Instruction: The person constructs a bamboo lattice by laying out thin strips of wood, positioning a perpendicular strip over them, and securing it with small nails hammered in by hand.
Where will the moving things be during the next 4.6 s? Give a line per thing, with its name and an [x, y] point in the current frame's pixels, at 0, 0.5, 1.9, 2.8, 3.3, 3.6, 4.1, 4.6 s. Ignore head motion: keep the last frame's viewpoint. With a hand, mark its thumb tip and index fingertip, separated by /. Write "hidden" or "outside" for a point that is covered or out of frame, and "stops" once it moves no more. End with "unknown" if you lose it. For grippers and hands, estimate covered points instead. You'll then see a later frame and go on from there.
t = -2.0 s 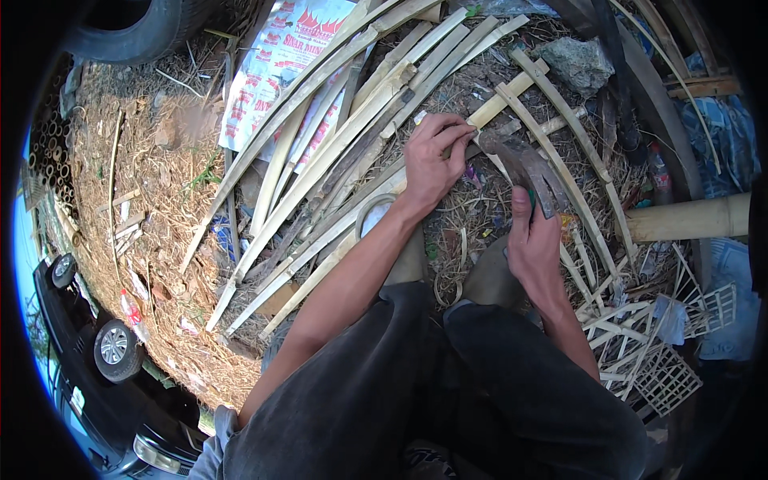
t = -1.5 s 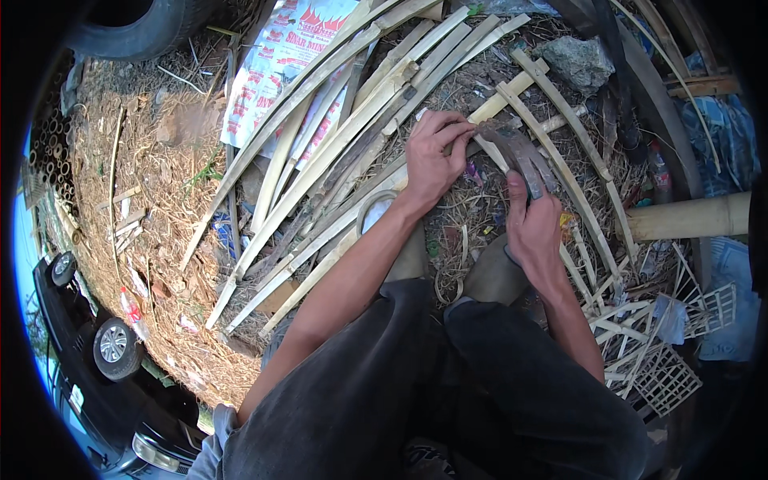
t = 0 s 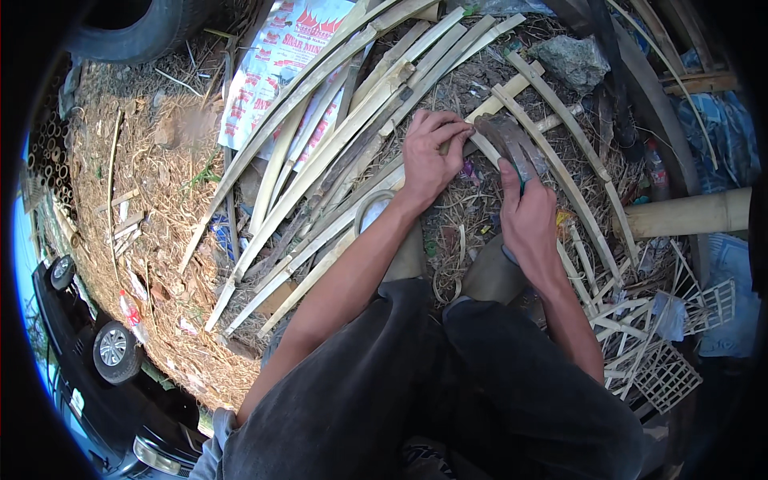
claw hammer with green and black handle: [518, 173] [513, 172] [520, 156] [540, 177] [548, 173] [548, 165] [538, 201] [552, 214]
left hand: [464, 134]/[468, 127] [464, 137]/[469, 130] [474, 140]/[453, 143] [480, 142]/[464, 142] [480, 140]/[464, 143] [484, 142]/[466, 145] [486, 143]/[466, 147] [479, 144]/[461, 141]
right hand: [503, 161]/[513, 157] [498, 160]/[508, 163] [494, 163]/[515, 166] [524, 169]/[526, 162] [527, 173]/[525, 163] [535, 170]/[524, 184] [518, 210]/[546, 194] [548, 263]/[529, 244]

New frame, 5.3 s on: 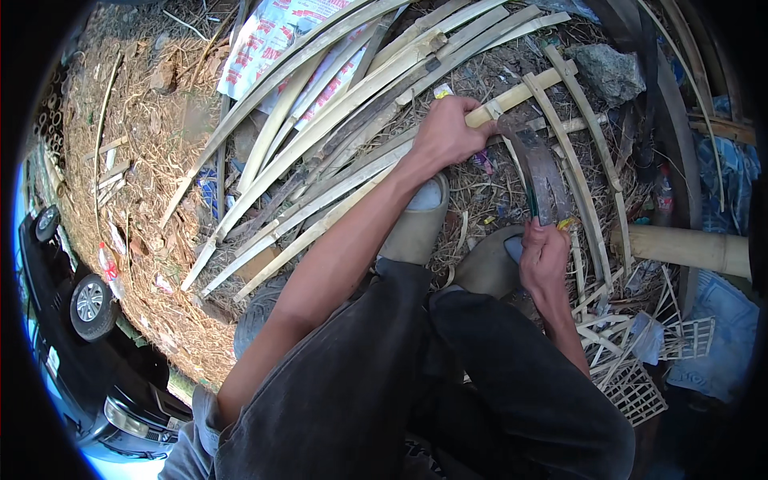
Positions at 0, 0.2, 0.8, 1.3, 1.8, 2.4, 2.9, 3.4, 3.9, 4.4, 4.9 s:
claw hammer with green and black handle: [539, 198] [546, 195] [564, 204] [583, 197] [552, 167] [542, 155] [553, 142] [556, 122] [548, 187] [542, 180] [544, 174]
left hand: [496, 129]/[481, 126] [491, 124]/[480, 121] [501, 130]/[478, 127] [502, 128]/[478, 102] [495, 122]/[495, 109] [482, 115]/[490, 106] [480, 113]/[487, 108] [475, 118]/[486, 112] [477, 125]/[491, 118] [476, 122]/[490, 114] [476, 122]/[487, 113]
right hand: [532, 216]/[525, 230] [536, 208]/[524, 221] [579, 206]/[545, 245] [591, 199]/[573, 246] [524, 180]/[539, 211] [519, 163]/[539, 191] [514, 165]/[546, 187] [554, 144]/[556, 183] [542, 201]/[543, 228] [539, 208]/[536, 193] [540, 201]/[536, 208]

